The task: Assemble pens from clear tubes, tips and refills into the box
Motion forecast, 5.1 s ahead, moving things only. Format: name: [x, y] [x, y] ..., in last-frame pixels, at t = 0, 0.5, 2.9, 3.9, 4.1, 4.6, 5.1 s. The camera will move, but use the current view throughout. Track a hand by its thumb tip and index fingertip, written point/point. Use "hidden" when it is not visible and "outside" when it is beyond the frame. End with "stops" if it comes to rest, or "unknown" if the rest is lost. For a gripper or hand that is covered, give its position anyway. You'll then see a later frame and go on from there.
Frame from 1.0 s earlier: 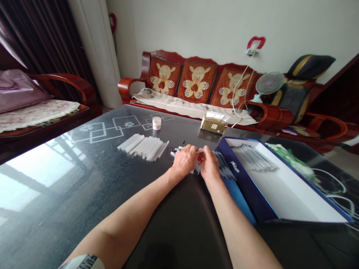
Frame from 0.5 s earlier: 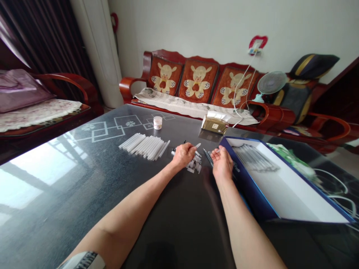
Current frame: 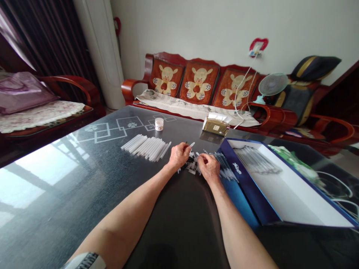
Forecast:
clear pen tube: [190, 147] [168, 133] hidden hidden hidden hidden hidden
clear pen tube: hidden hidden hidden [203, 157] [202, 161] [173, 157] [173, 157]
left hand: [190, 147]/[190, 149] [166, 135]/[167, 136] [185, 153]/[187, 152] [192, 159]/[198, 155] [198, 162]/[201, 158] [201, 164]/[199, 162] [199, 162]/[197, 161]

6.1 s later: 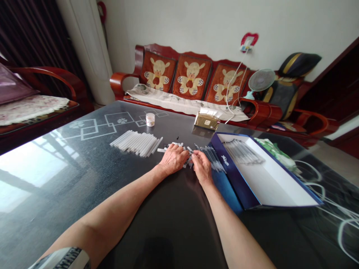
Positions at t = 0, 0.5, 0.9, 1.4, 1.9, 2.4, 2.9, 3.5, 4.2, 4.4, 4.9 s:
clear pen tube: [163, 151] [163, 151] [163, 151] [163, 150] [162, 150] [160, 150] [162, 150] [159, 148] [171, 137] [179, 138] [183, 143]
left hand: [189, 156]/[186, 155] [189, 156]/[186, 155] [189, 156]/[186, 155] [189, 156]/[186, 155] [188, 155]/[185, 155] [185, 152]/[186, 150] [187, 155]/[188, 154] [187, 154]/[184, 154] [177, 133]/[180, 129] [172, 125]/[170, 123] [175, 136]/[172, 135]
right hand: [192, 155]/[192, 152] [194, 154]/[193, 153] [192, 156]/[191, 153] [193, 154]/[191, 153] [193, 155]/[193, 154] [189, 160]/[188, 160] [193, 155]/[191, 154] [202, 155]/[203, 147] [209, 153]/[207, 150] [210, 153]/[209, 152] [195, 143]/[195, 147]

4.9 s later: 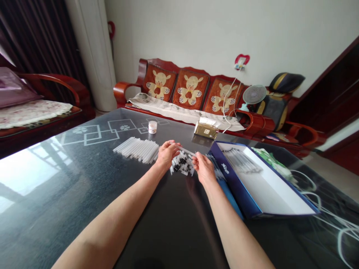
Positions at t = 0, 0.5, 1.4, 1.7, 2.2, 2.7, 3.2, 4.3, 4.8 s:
clear pen tube: [186, 151] [196, 155] [194, 157] [188, 156] [182, 151] [137, 135] hidden hidden hidden
left hand: [178, 144]/[174, 143] [189, 159]/[187, 163] [189, 163]/[190, 163] [188, 158]/[189, 163] [183, 151]/[184, 154] [137, 137]/[138, 137] unknown
right hand: [197, 151]/[196, 155] [199, 153]/[199, 150] [199, 153]/[198, 156] [213, 153]/[211, 153] [198, 159]/[196, 157] [197, 160]/[195, 159] [197, 160]/[195, 159] [197, 160]/[195, 156] [227, 150]/[223, 148]

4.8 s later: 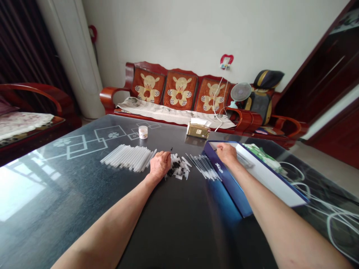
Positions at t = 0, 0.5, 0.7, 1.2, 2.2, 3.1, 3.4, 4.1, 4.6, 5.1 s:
clear pen tube: hidden hidden [215, 138] [176, 166] [158, 161] [158, 161] [158, 161] [158, 161] [157, 161] [154, 161]
left hand: [169, 155]/[170, 155] [168, 156]/[170, 154] [172, 156]/[174, 151] [183, 153]/[183, 159] [181, 162]/[180, 162] [182, 162]/[180, 162] [182, 163]/[181, 162] [182, 162]/[181, 162] [183, 163]/[181, 162] [180, 160]/[179, 159]
right hand: [219, 149]/[216, 148] [222, 152]/[224, 155] [213, 140]/[215, 136] [173, 166]/[174, 164] [186, 160]/[185, 159] [185, 160]/[184, 160] [186, 160]/[184, 162] [186, 161]/[185, 159] [186, 160]/[186, 159] [188, 160]/[188, 159]

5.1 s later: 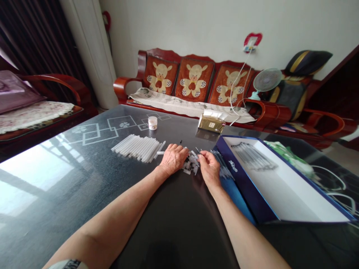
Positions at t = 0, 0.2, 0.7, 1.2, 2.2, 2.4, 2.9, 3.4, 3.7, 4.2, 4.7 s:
clear pen tube: [162, 153] [163, 153] [164, 152] [162, 149] [188, 144] [194, 147] [203, 153] [199, 150] [198, 154] [198, 156] [180, 142]
left hand: [189, 154]/[189, 152] [188, 154]/[190, 151] [190, 158]/[192, 154] [190, 156]/[188, 156] [179, 135]/[173, 134] [185, 140]/[180, 139] [193, 157]/[191, 157] [191, 154]/[190, 154] [193, 156]/[192, 157] [198, 157]/[196, 164] [183, 140]/[182, 144]
right hand: [199, 155]/[199, 153] [193, 158]/[192, 156] [196, 156]/[195, 156] [197, 158]/[195, 150] [212, 153]/[208, 152] [208, 148]/[205, 152] [211, 150]/[210, 147] [208, 148]/[204, 151] [203, 149]/[202, 154] [205, 150]/[204, 151] [198, 156]/[198, 155]

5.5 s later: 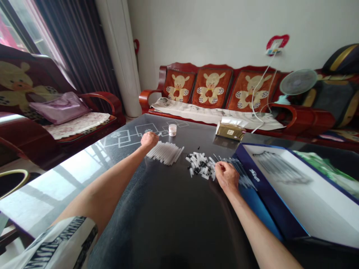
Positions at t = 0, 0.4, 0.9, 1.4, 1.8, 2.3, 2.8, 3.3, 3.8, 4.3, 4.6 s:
clear pen tube: [157, 134] [150, 144] hidden hidden hidden hidden hidden hidden hidden hidden hidden
clear pen tube: hidden hidden hidden hidden hidden [253, 146] [207, 164] [187, 159] stops
left hand: [157, 137]/[157, 139] [154, 142]/[153, 145] [198, 153]/[199, 155] [200, 155]/[201, 155] [202, 155]/[202, 156] [204, 155]/[206, 154] [210, 147]/[213, 151] [214, 164]/[214, 162] [214, 164]/[212, 164] stops
right hand: [218, 165]/[216, 165] [219, 165]/[216, 165] [221, 164]/[217, 165] [249, 147]/[245, 144] [264, 169]/[264, 171] [251, 147]/[249, 152] [211, 164]/[209, 165] [220, 160]/[217, 165] [217, 162]/[217, 162] [218, 161]/[215, 163] [216, 163]/[216, 160]

